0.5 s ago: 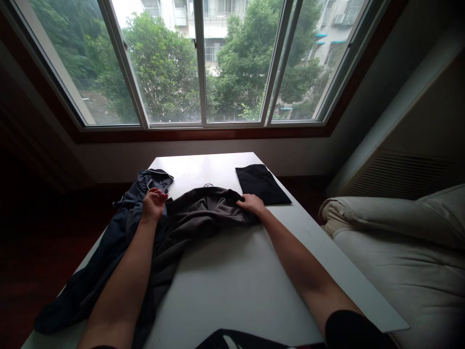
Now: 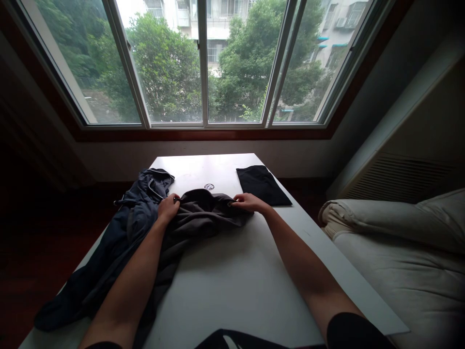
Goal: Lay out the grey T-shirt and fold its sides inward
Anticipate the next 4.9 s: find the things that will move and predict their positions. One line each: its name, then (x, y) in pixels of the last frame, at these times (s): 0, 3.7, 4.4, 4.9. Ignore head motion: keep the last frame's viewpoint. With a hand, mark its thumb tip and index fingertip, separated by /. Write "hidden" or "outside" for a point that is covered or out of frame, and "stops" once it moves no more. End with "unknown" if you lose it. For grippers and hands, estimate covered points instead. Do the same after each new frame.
grey printed T-shirt: (198, 221) (199, 227) (214, 249) (215, 245)
right hand: (233, 205)/(235, 204) (322, 86)/(330, 88) (232, 190)/(231, 183) (228, 183)/(226, 182)

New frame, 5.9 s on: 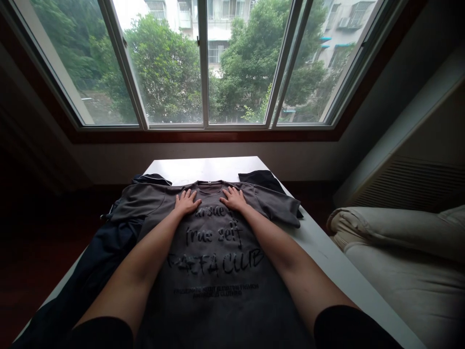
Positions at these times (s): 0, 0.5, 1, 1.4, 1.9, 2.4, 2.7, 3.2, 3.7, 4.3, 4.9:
left hand: (201, 199)/(196, 192) (199, 193)/(194, 186) (198, 191)/(194, 185) (197, 207)/(195, 197) (190, 236)/(193, 225) outside/(294, 326) outside outside outside outside outside

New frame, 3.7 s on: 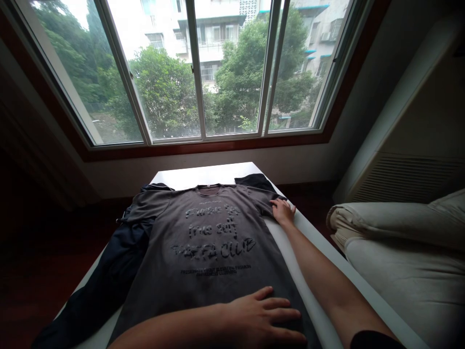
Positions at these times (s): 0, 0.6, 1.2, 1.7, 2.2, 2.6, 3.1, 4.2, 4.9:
grey printed T-shirt: (212, 257) (211, 258) (212, 258) (212, 258) (201, 261) (202, 260) (199, 259) (193, 254) (190, 251)
left hand: outside/(305, 339) outside/(303, 336) outside/(303, 336) outside/(302, 337) (283, 345)/(293, 322) (270, 300)/(278, 283) (255, 286)/(256, 283) (226, 289)/(224, 287) (230, 318)/(226, 297)
right hand: (275, 205)/(270, 202) (273, 206)/(277, 204) (268, 202)/(267, 196) (267, 196)/(264, 193) (214, 204)/(211, 199) (234, 209)/(230, 208) (233, 211)/(228, 207) (211, 199)/(211, 193) (204, 177)/(203, 177)

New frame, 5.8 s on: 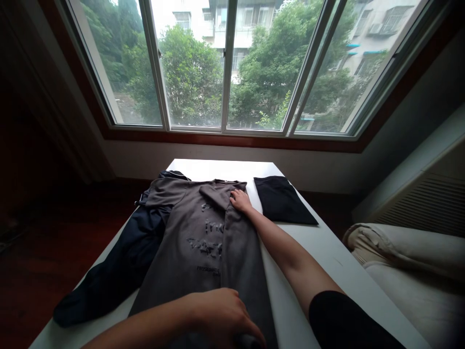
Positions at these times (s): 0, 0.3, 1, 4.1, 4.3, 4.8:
left hand: outside outside/(266, 343) outside (210, 193)/(206, 189) (205, 195)/(201, 189) (219, 202)/(219, 199)
right hand: (231, 198)/(231, 192) (228, 195)/(229, 190) (228, 196)/(228, 193) (247, 204)/(246, 203) (248, 204)/(246, 203) (249, 204)/(249, 201)

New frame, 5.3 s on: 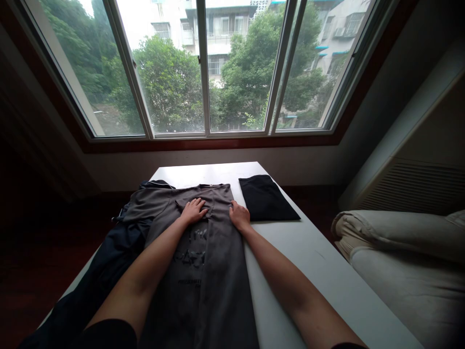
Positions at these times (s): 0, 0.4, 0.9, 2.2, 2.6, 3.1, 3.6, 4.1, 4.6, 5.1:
left hand: (207, 210)/(205, 203) (187, 210)/(184, 205) (190, 214)/(190, 207) (191, 218)/(192, 211) (184, 215)/(186, 215) (201, 226)/(202, 216) (204, 228)/(204, 216) (201, 226)/(199, 215) stops
right hand: (231, 208)/(231, 203) (231, 208)/(230, 204) (230, 210)/(230, 204) (230, 210)/(229, 207) (230, 210)/(229, 207) (230, 210)/(229, 208) (231, 210)/(229, 207) (223, 210)/(223, 201) (215, 218)/(218, 207) (218, 216)/(223, 206)

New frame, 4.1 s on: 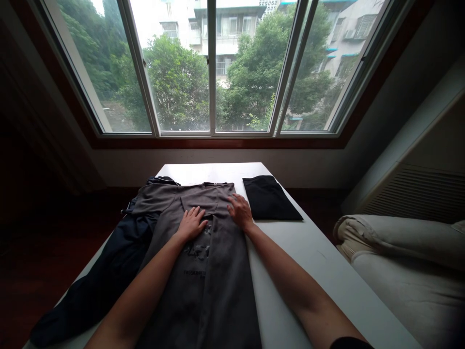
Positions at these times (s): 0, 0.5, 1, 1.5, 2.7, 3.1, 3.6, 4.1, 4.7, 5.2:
right hand: (228, 207)/(228, 199) (220, 215)/(222, 204) (222, 213)/(228, 203) (224, 211)/(229, 203) (223, 212)/(229, 201) (209, 222)/(212, 210) (215, 216)/(219, 203) (218, 215)/(220, 203) (220, 214)/(222, 203) (221, 213)/(223, 204)

